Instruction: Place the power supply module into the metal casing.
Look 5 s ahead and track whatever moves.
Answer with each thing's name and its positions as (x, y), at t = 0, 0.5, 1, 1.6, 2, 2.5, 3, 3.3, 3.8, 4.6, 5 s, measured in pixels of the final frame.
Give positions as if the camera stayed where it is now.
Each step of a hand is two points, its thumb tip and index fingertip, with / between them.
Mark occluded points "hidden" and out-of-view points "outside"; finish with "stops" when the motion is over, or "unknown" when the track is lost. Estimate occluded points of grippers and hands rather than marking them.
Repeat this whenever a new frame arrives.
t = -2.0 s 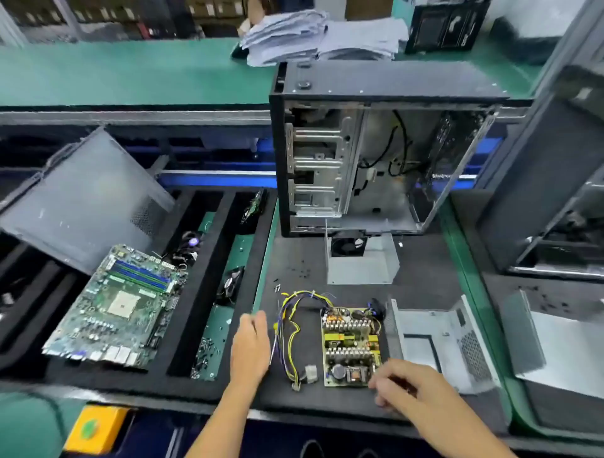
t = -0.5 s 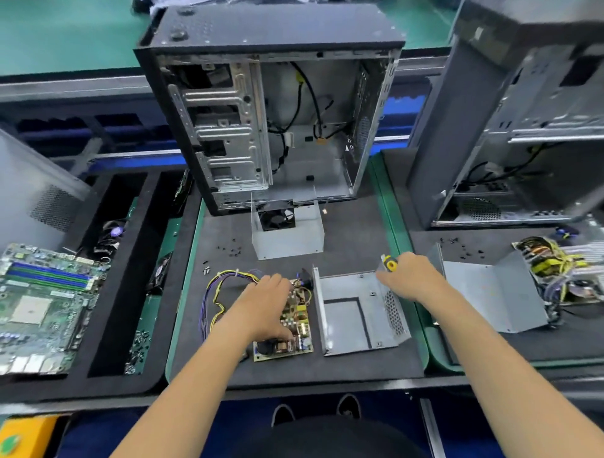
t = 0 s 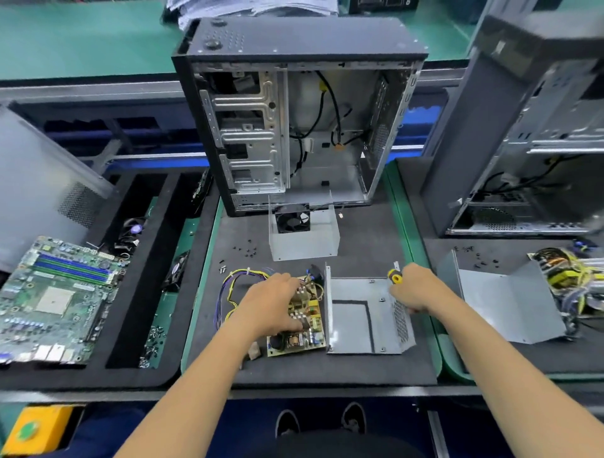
power supply circuit board with wires: (297, 323) (293, 268) (346, 295) (336, 318) (333, 316) (335, 317) (335, 316) (336, 318) (336, 317) (333, 311) (333, 311)
gray metal casing with vent grille: (366, 315) (344, 314) (347, 318) (351, 318) (351, 318) (353, 315) (352, 315) (352, 317) (353, 317) (347, 311) (347, 311)
yellow and black screwdriver: (396, 278) (378, 275) (414, 266) (384, 255) (386, 264) (388, 266) (404, 286) (403, 291) (402, 289) (314, 232) (311, 222)
left hand: (303, 321)/(298, 283) (301, 271)/(296, 228) (351, 300)/(344, 269) (344, 322)/(339, 293) (365, 283)/(350, 268) (360, 279)/(358, 270) (367, 278)/(363, 272) (367, 279)/(364, 270) (364, 284)/(358, 274) (215, 251)/(223, 250) (245, 250)/(246, 247)
right hand: (403, 289)/(406, 289) (368, 284)/(383, 286) (386, 256)/(392, 266) (373, 261)/(369, 255) (365, 269)/(385, 274) (369, 271)/(391, 274) (371, 267)/(382, 277) (374, 278)/(378, 278) (375, 277)/(385, 277) (306, 194)/(318, 228) (307, 193)/(310, 224)

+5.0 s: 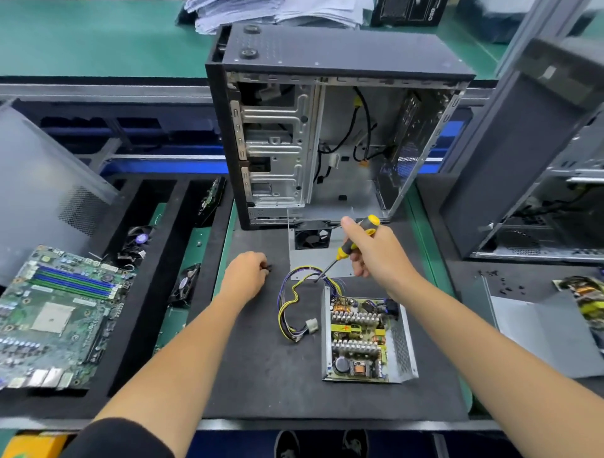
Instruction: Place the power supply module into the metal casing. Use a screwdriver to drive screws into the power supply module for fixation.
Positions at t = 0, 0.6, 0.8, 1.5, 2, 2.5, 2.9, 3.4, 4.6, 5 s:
yellow and black screwdriver: (346, 248) (371, 240) (388, 243) (415, 249) (417, 253) (419, 259) (422, 261) (438, 241) (395, 285) (406, 269)
small screw: hidden hidden (344, 273) (368, 276) (372, 282) (378, 286) (384, 288) (403, 278) hidden hidden
left hand: (263, 268)/(264, 265) (307, 240)/(319, 251) (345, 263)/(352, 266) (363, 277)/(372, 272) (366, 286)/(376, 280) (376, 288)/(386, 282) (383, 292)/(390, 283) (367, 285)/(366, 283) (354, 348)/(354, 317) (385, 313)/(369, 300)
right hand: (343, 217)/(344, 249) (371, 213)/(369, 238) (390, 217)/(388, 238) (417, 229)/(415, 246) (420, 231)/(419, 249) (417, 237)/(418, 254) (420, 242)/(421, 258) (436, 211)/(438, 234) (390, 292)/(410, 293) (396, 271)/(418, 279)

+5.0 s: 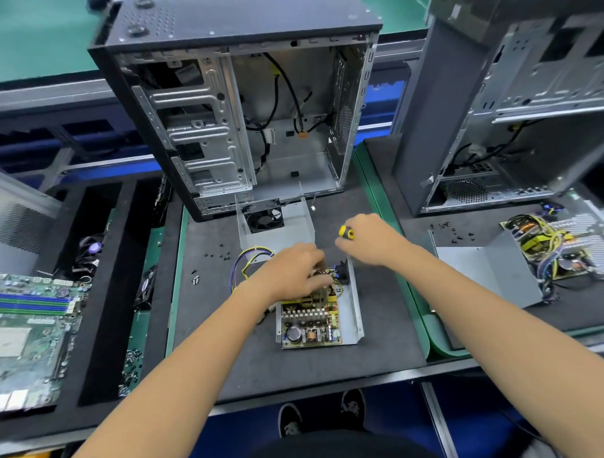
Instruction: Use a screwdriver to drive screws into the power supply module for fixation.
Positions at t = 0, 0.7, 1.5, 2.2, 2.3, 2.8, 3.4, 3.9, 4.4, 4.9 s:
yellow and black screwdriver: (347, 233) (372, 209) (365, 220) (353, 242) (351, 244) (348, 246) (349, 250) (350, 252) stops
small screw: hidden (350, 254) (343, 262) (341, 273) (342, 273) hidden hidden hidden hidden hidden
left hand: (333, 278)/(319, 269) (336, 271)/(338, 275) (330, 259)/(334, 262) (338, 272)/(338, 270) (340, 271)/(339, 266) (335, 276)/(337, 273) (336, 276)/(334, 270) (328, 271)/(330, 270) (334, 274)/(333, 270) (331, 270)/(336, 268)
right hand: (339, 236)/(358, 241) (359, 174)/(369, 199) (352, 188)/(367, 212) (343, 230)/(355, 236) (341, 233)/(353, 238) (340, 243)/(348, 244) (340, 250)/(348, 252) (342, 251)/(348, 254) (338, 254)/(347, 255) (333, 260)/(342, 259)

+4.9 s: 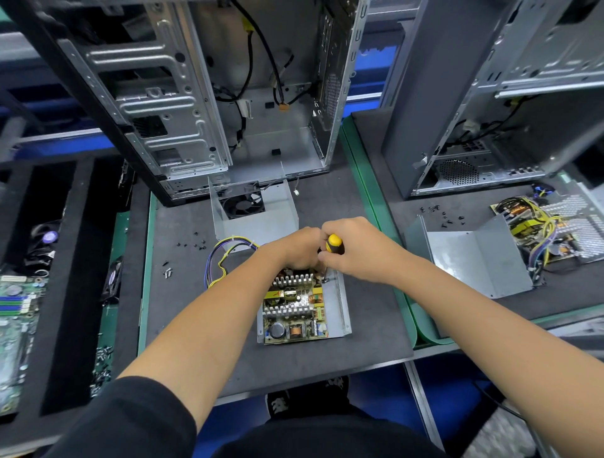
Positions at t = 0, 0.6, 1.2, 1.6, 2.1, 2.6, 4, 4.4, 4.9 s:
yellow and black screwdriver: (333, 247) (335, 247) (334, 244) (344, 228) (340, 222) (342, 223) (349, 219) stops
left hand: (316, 260)/(322, 258) (318, 263)/(318, 261) (318, 262)/(320, 259) (316, 259)/(330, 247) (319, 261)/(319, 258) (320, 261)/(312, 258) (324, 252)/(316, 252) (329, 250)/(323, 253) (328, 248)/(326, 243)
right hand: (319, 252)/(328, 251) (324, 249)/(329, 249) (326, 247)/(328, 247) (342, 222)/(345, 222) (340, 214)/(342, 214) (341, 213)/(343, 214) (350, 210)/(350, 211) (360, 204)/(360, 207) (355, 205)/(355, 208)

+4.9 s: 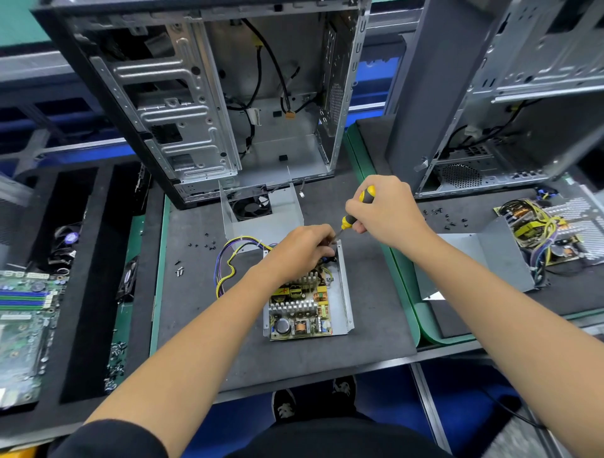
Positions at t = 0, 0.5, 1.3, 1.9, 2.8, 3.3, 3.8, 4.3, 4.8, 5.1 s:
yellow and black screwdriver: (352, 217) (351, 214) (346, 235) (343, 243) (338, 246) (336, 246) (334, 247) (327, 252) (327, 256) (327, 259)
left hand: (331, 247)/(329, 242) (338, 252)/(332, 234) (332, 262)/(332, 244) (323, 259)/(319, 257) stops
right hand: (356, 205)/(356, 207) (355, 201)/(355, 203) (341, 226)/(345, 229) (337, 233)/(342, 235) (330, 242)/(333, 243) (329, 243)/(332, 242) (325, 245)/(330, 244) (319, 249)/(327, 245) (317, 243)/(331, 235) (339, 249)/(333, 248)

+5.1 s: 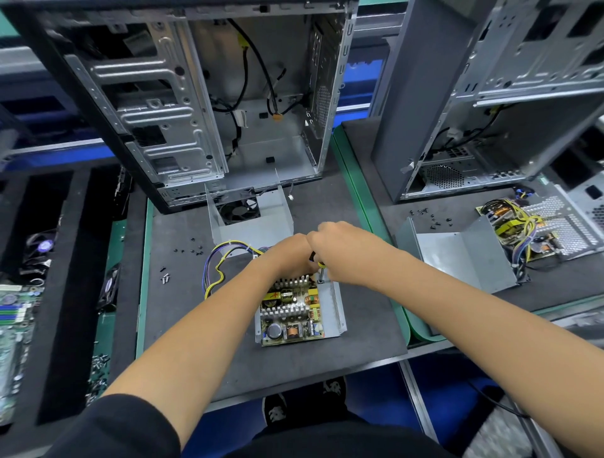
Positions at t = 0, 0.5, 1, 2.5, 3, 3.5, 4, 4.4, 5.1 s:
right hand: (330, 252)/(324, 251) (330, 245)/(327, 251) (312, 240)/(320, 240) (312, 258)/(313, 245) (328, 255)/(317, 243) (313, 255)/(314, 238) (310, 249)/(321, 241) (307, 253)/(318, 240) (315, 240)/(328, 242)

